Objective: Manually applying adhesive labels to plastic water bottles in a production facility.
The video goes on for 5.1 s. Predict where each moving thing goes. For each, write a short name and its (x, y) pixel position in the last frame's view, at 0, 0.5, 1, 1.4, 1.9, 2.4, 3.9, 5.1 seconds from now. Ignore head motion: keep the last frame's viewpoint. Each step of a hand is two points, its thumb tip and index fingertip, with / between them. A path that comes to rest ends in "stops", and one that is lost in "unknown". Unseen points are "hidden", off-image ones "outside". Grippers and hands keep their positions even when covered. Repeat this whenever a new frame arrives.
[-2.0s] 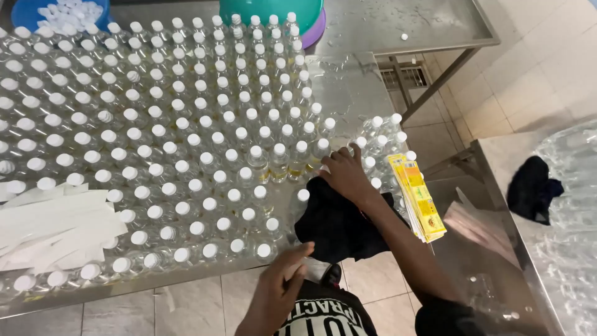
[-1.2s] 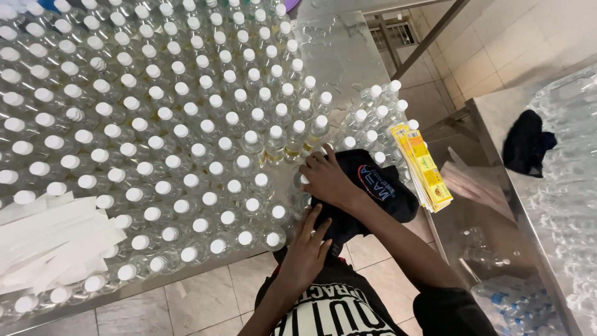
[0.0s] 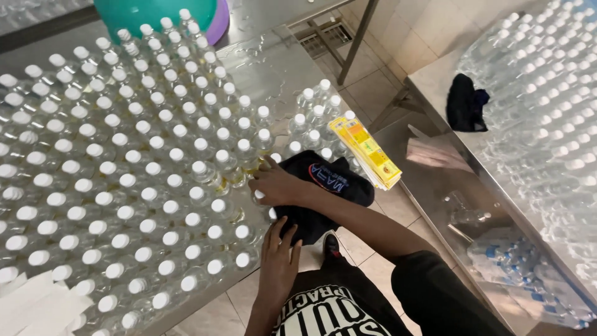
stack of yellow labels: (365, 153) (367, 149) (354, 141) (400, 118) (367, 145) (385, 156) stops
left hand: (300, 242)/(296, 226) (332, 194)/(325, 179) (356, 152)/(333, 141) (389, 148)/(381, 127) (378, 179)/(370, 163) (327, 205)/(324, 193) (310, 232)/(307, 217) (366, 155)/(355, 143)
right hand: (258, 200)/(256, 191) (370, 138)/(378, 129) (343, 163)/(352, 135) (389, 133)/(398, 113) (361, 159)/(367, 144) (386, 191)/(380, 165) (402, 148)/(401, 144) (395, 156)/(400, 139)

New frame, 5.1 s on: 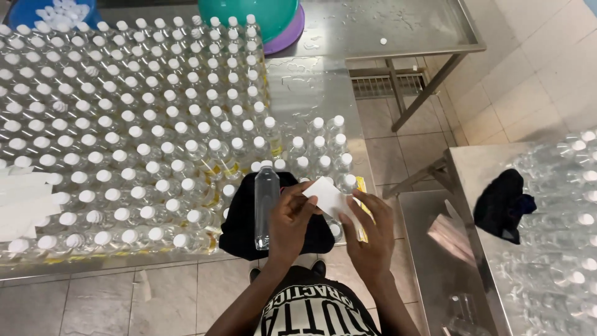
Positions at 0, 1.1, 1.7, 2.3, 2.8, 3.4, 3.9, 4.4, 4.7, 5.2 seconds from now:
yellow adhesive label: (334, 203) (233, 223) (250, 221) (200, 239) (227, 210) (264, 206) (240, 199) (271, 234) (284, 203) (270, 227)
white backing paper strip: hidden hidden hidden (196, 254) outside hidden hidden hidden hidden hidden
left hand: (313, 200)/(311, 184) (191, 210)/(185, 191) (201, 242)/(226, 222) (185, 236)/(206, 234) outside (209, 236)/(208, 211) (221, 213)/(214, 196) (269, 227)/(241, 181) (255, 247)/(257, 236) (252, 227)/(251, 227)
right hand: (339, 213)/(347, 199) (289, 249)/(288, 242) (268, 211)/(267, 209) (201, 241)/(201, 239) (256, 208)/(257, 204) (269, 213)/(279, 206) (275, 237)/(269, 232) (275, 220)/(278, 205) (301, 200)/(304, 194) (284, 221)/(292, 219)

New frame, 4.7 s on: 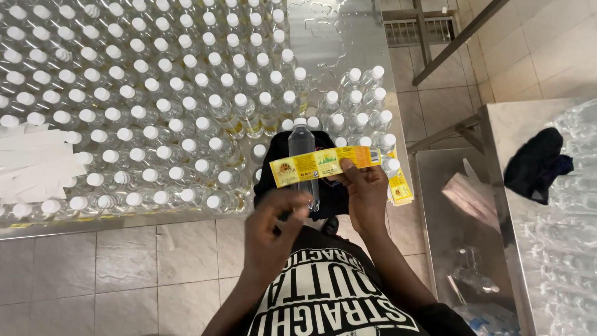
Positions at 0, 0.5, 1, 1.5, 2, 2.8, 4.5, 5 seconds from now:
clear bottle with white cap: (303, 163) (303, 163) (303, 163) (302, 165) (253, 189) (212, 231) outside outside
yellow adhesive label: (325, 163) (309, 188) (307, 188) (306, 183) (294, 208) (256, 244) outside outside
left hand: (307, 211)/(308, 200) (292, 189)/(288, 189) (289, 190)/(284, 180) (291, 186)/(288, 179) (249, 187)/(240, 156) (218, 227)/(198, 195) unknown
right hand: (344, 160)/(346, 154) (324, 182)/(330, 180) (321, 183)/(328, 184) (297, 192)/(323, 180) (292, 240)/(307, 171) (265, 240)/(249, 212) outside outside

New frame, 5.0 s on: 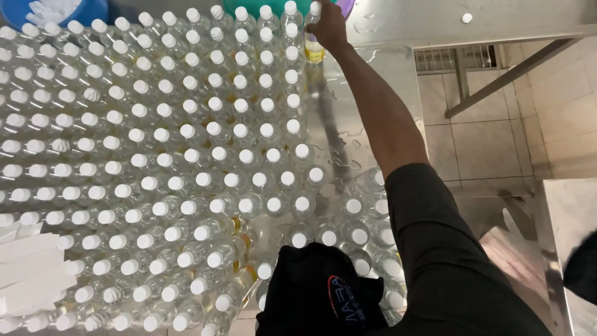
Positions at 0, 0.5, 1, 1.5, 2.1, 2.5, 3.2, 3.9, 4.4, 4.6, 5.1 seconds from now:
stack of yellow labels: (434, 293) (434, 293) (434, 293) (434, 293) (434, 293) (434, 293) (423, 267) (435, 330) stops
clear bottle with white cap: (314, 37) (315, 49) (316, 62) stops
clear bottle with white cap: (376, 181) (376, 181) (402, 159) (387, 264) (309, 284) (315, 316) stops
right hand: (302, 28)/(315, 3) (425, 143)/(416, 123) (400, 170)/(407, 156) (404, 247)/(404, 226) (307, 240)/(326, 241) (493, 320)/outside (420, 288)/(422, 284) outside outside outside outside

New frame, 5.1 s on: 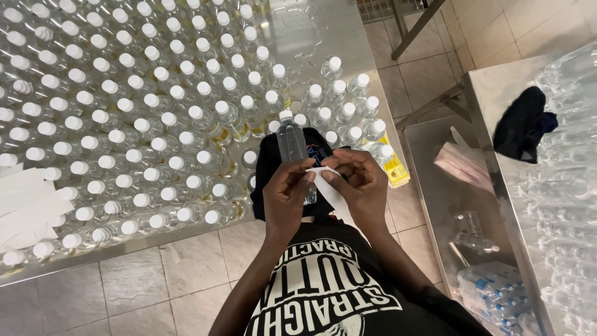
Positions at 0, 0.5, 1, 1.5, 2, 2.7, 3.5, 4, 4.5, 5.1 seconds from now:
yellow adhesive label: (331, 191) (292, 158) (280, 183) (282, 172) (266, 180) (300, 136) (282, 123) (375, 116) (321, 131) (272, 182)
white backing paper strip: hidden hidden hidden hidden (229, 193) (20, 194) (205, 198) outside hidden hidden
left hand: (311, 173)/(312, 159) (257, 159)/(254, 144) (260, 164)/(251, 152) (283, 182)/(281, 171) (211, 194)/(226, 189) outside (233, 165)/(226, 154) outside (63, 194)/(68, 186) (269, 168)/(252, 136)
right hand: (323, 174)/(336, 152) (359, 157)/(374, 141) (338, 146)/(327, 124) (300, 167)/(303, 147) (287, 178)/(290, 162) (348, 129)/(356, 112) (336, 119)/(343, 97) (414, 116)/(403, 92) (355, 126)/(368, 107) (324, 161)/(327, 116)

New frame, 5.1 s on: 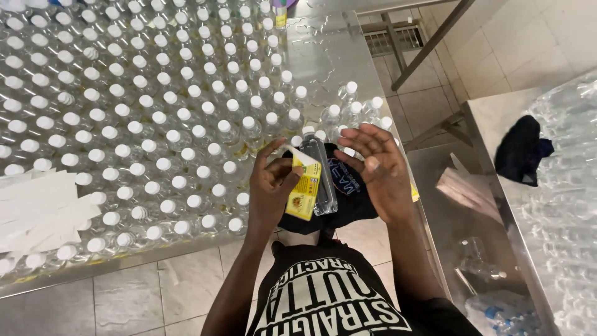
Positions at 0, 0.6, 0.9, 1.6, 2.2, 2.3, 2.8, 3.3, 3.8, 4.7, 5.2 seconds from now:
clear bottle with white cap: (318, 174) (318, 174) (318, 174) (318, 174) (324, 160) (328, 160) (308, 164) (321, 164) (399, 139) (390, 60) (292, 14)
yellow adhesive label: (303, 185) (338, 173) (321, 191) (322, 192) (329, 187) (339, 189) (342, 174) (354, 179) (360, 145) (370, 89) (295, 27)
left hand: (302, 170)/(286, 142) (328, 217)/(337, 224) (307, 194)/(304, 194) (310, 196)/(299, 185) (311, 190)/(300, 182) (297, 183)/(282, 167) (315, 153)/(280, 139) (334, 154)/(303, 131) (406, 151)/(377, 95) (359, 136)/(329, 112) unknown
right hand: (361, 161)/(360, 124) (348, 173)/(357, 157) (338, 184)/(353, 167) (334, 190)/(353, 167) (333, 205)/(375, 158) (342, 212)/(383, 155) (326, 215)/(358, 182) (340, 200)/(367, 144) (384, 171)/(422, 95) (412, 40)/(405, 16) (281, 4)/outside

